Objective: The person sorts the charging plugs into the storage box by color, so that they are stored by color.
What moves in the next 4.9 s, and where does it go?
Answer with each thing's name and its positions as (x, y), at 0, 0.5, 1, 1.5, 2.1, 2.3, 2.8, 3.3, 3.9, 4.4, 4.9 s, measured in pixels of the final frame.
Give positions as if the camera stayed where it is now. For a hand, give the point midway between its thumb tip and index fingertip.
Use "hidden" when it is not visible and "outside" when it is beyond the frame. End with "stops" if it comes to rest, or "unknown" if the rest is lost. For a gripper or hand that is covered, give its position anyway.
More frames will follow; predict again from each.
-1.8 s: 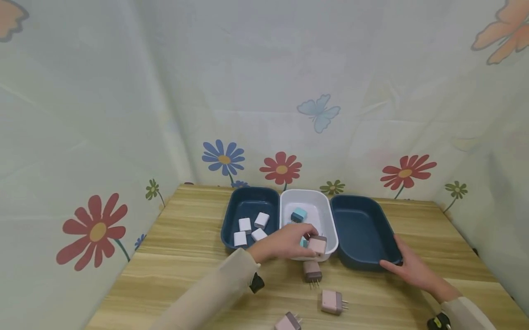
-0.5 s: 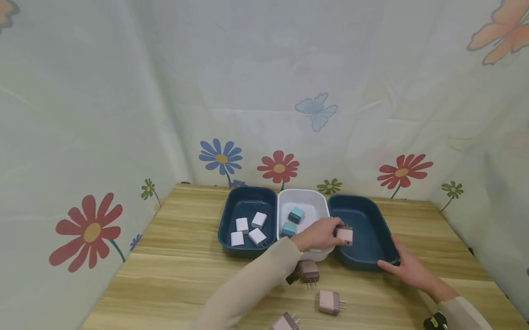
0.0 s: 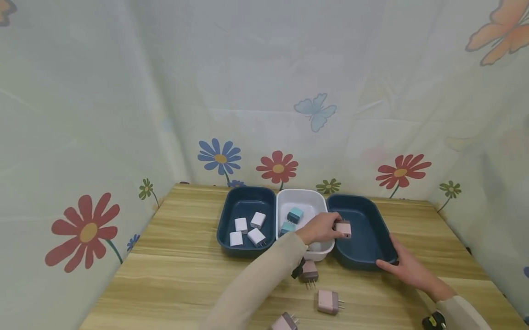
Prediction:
pink charging plug: (343, 229) (342, 226) (356, 226) stops
pink charging plug: (284, 323) (284, 323) (284, 323) (284, 323) (284, 323) (284, 323) (284, 324) (284, 324) (287, 309) (289, 301) (299, 290)
left hand: (336, 228) (334, 224) (327, 213) (316, 227) (300, 279) (291, 290) (278, 317) (279, 322) (282, 306) (284, 298) (293, 287)

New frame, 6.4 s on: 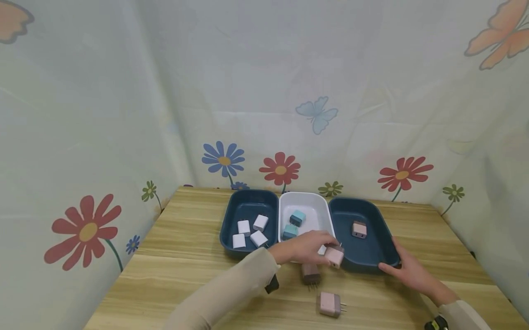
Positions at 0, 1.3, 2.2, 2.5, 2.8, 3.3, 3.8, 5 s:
pink charging plug: (334, 256) (344, 236) (345, 229) (343, 226) (342, 224) (341, 221) (343, 230) (343, 230)
left hand: (328, 252) (339, 234) (338, 228) (336, 225) (336, 222) (334, 217) (323, 219) (304, 252)

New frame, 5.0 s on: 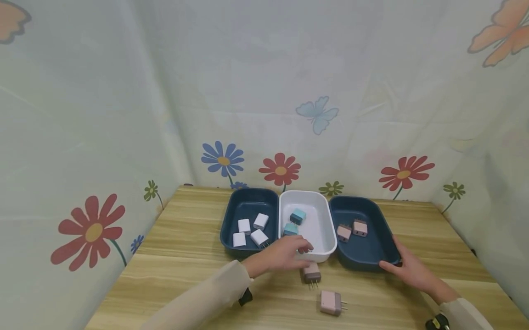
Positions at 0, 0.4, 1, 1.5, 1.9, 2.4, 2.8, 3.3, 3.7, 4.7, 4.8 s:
pink charging plug: (312, 272) (312, 272) (313, 272) (316, 276) (317, 277) (315, 281) (311, 281) (313, 277) (330, 269) (352, 247) (352, 244)
left hand: (305, 255) (303, 266) (303, 273) (307, 275) (310, 277) (310, 279) (305, 280) (308, 274) (324, 268) (344, 245) (345, 243)

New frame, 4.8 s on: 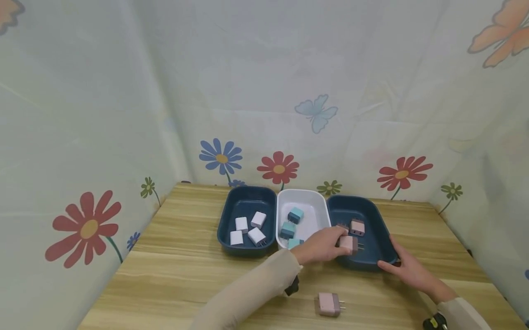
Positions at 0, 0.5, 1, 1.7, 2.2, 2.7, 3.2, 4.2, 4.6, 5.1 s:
pink charging plug: (329, 303) (329, 303) (329, 303) (329, 303) (329, 303) (329, 303) (327, 304) (324, 297) (324, 290) (330, 271)
left hand: (342, 242) (342, 243) (343, 243) (335, 242) (325, 269) (324, 295) (322, 300) (320, 295) (320, 288) (326, 268)

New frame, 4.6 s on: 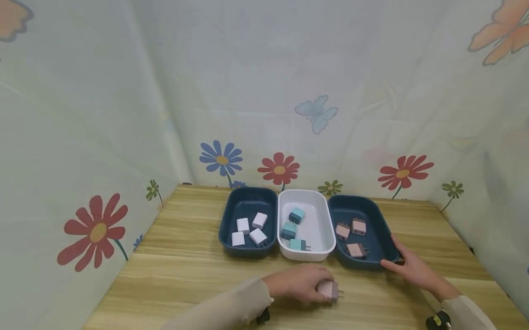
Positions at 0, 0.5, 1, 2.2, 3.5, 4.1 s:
pink charging plug: (328, 290) (334, 269) (340, 251) (357, 240) stops
left hand: (325, 287) (330, 267) (335, 248) (350, 238) (351, 229) (333, 233)

